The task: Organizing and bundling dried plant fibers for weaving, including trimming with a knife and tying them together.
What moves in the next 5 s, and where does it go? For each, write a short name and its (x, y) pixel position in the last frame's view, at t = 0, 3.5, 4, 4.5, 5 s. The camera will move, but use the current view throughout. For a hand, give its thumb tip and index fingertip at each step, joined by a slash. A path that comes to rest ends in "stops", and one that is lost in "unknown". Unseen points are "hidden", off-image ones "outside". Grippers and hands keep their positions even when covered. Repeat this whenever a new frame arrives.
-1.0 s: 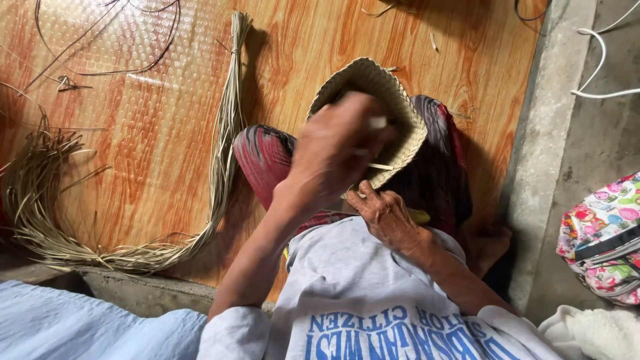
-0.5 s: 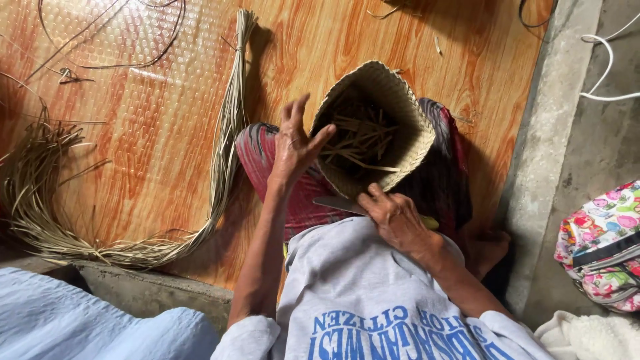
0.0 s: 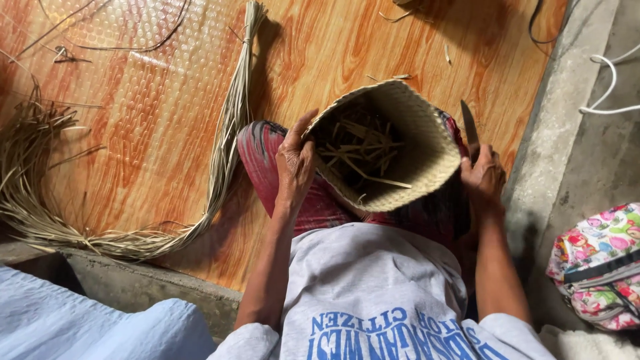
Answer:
woven straw basket: (382, 146) (322, 72) (327, 79) (323, 77) (325, 60)
left hand: (313, 145)/(320, 113) (283, 115)/(289, 91) (282, 128)/(290, 102) (287, 120)/(288, 111) (291, 111)/(293, 94)
right hand: (464, 159)/(475, 150) (408, 83)/(411, 88) (382, 53)/(392, 60) (369, 81)/(368, 83) (386, 78)/(385, 80)

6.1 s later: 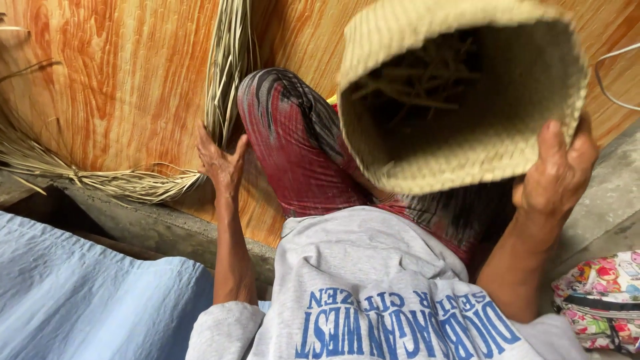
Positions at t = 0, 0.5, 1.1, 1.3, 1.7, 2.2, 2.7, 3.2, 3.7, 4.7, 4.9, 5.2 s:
woven straw basket: (462, 95) (528, 13) (486, 2) stops
long tied bundle of dried fibers: (195, 176) (199, 178) (206, 166) (173, 150) (233, 164) (343, 159) (357, 182) (353, 185) (354, 172) (186, 152) (172, 143) (165, 135)
left hand: (249, 137)/(199, 120) (237, 166)/(197, 146) (212, 150)/(211, 147) (181, 122)/(186, 127) (260, 133)/(266, 143) (365, 134)/(364, 146) (280, 160)/(278, 126) (243, 196)/(241, 175) (270, 230)/(265, 213) (230, 174)/(241, 186) (191, 148)/(207, 156) (160, 128)/(174, 135)
right hand: (554, 125)/(560, 88) (603, 25)/(576, 0) (522, 74)/(502, 43) (422, 118)/(414, 100) (371, 159)/(343, 128) (391, 128)/(375, 135) (424, 112)/(370, 104) (387, 121)/(385, 113) (394, 80)/(391, 80) (149, 109)/(146, 77) (260, 159)/(247, 138) (241, 175)/(230, 179)

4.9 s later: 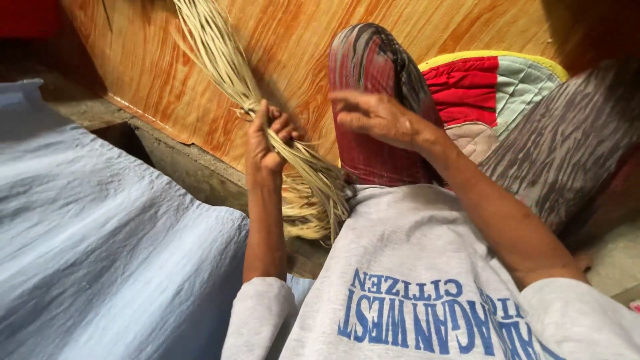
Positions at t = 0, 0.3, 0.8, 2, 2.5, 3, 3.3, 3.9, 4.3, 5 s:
long tied bundle of dried fibers: (243, 95) (246, 81) (277, 83) (321, 82) (311, 89) (293, 95) (293, 93) (291, 89) (293, 90) (288, 92)
left hand: (258, 105)/(272, 115) (242, 73)/(254, 83) (290, 98)/(320, 107) (370, 105)/(379, 121) (365, 106)/(378, 119) (327, 111)/(338, 125) (324, 114)/(336, 126) (322, 114)/(334, 125) (319, 117)/(331, 128) (330, 122)/(334, 131)
right hand: (341, 120)/(327, 98) (319, 131)/(300, 137) (490, 210)/(463, 150) (491, 211)/(533, 158) (439, 158)/(420, 114) (482, 149)/(460, 129) (639, 209)/outside (372, 170)/(389, 116) (465, 179)/(460, 158) (494, 225)/(517, 155)

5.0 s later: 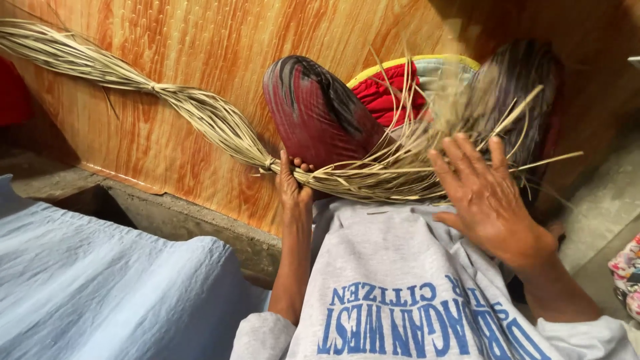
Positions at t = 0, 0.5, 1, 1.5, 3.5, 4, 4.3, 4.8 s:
long tied bundle of dried fibers: (235, 135) (234, 131) (235, 129) (237, 117) (250, 125) stops
knife with yellow handle: hidden hidden hidden hidden hidden hidden (565, 172) (580, 152)
left hand: (280, 153)/(286, 160) (275, 152)/(284, 159) (266, 163)/(276, 162) (360, 195)/(358, 149) (380, 174)/(385, 156) (374, 171)/(380, 159) (383, 180)/(387, 163) (377, 179)/(386, 165)
right hand: (436, 217)/(432, 150) (357, 192)/(360, 177) (436, 178)/(432, 176) (451, 186)/(446, 173) (538, 225)/(546, 217) (558, 186)/(547, 185) (575, 199)/(553, 203) (551, 191)/(559, 191)

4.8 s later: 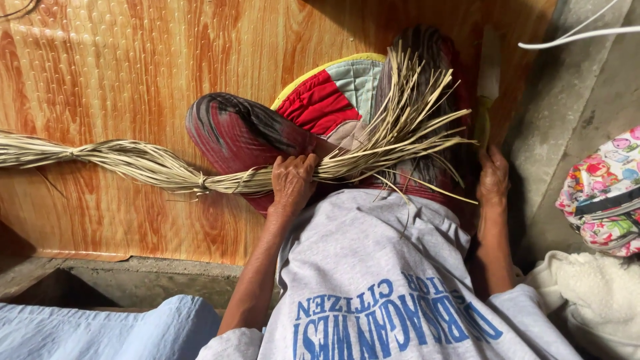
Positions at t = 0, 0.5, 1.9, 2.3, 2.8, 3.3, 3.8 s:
knife with yellow handle: (486, 95) (500, 98) stops
left hand: (313, 180)/(313, 164) (309, 168)/(309, 161) (307, 163)/(306, 159) stops
right hand: (477, 137)/(487, 135) (493, 130)/(499, 119) outside (468, 107)/(472, 107) outside (617, 231)/outside (622, 228)/(633, 216)

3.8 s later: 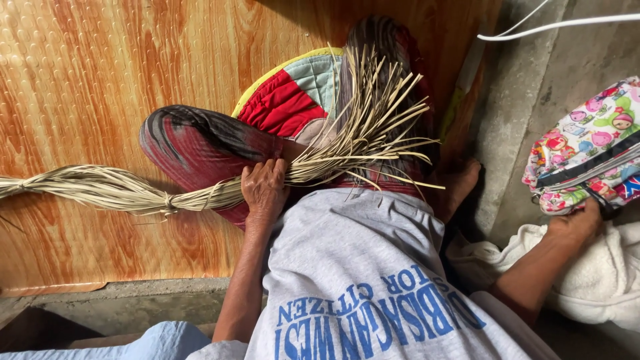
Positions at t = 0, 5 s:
left hand: (281, 173)/(280, 166) (283, 186)/(280, 175)

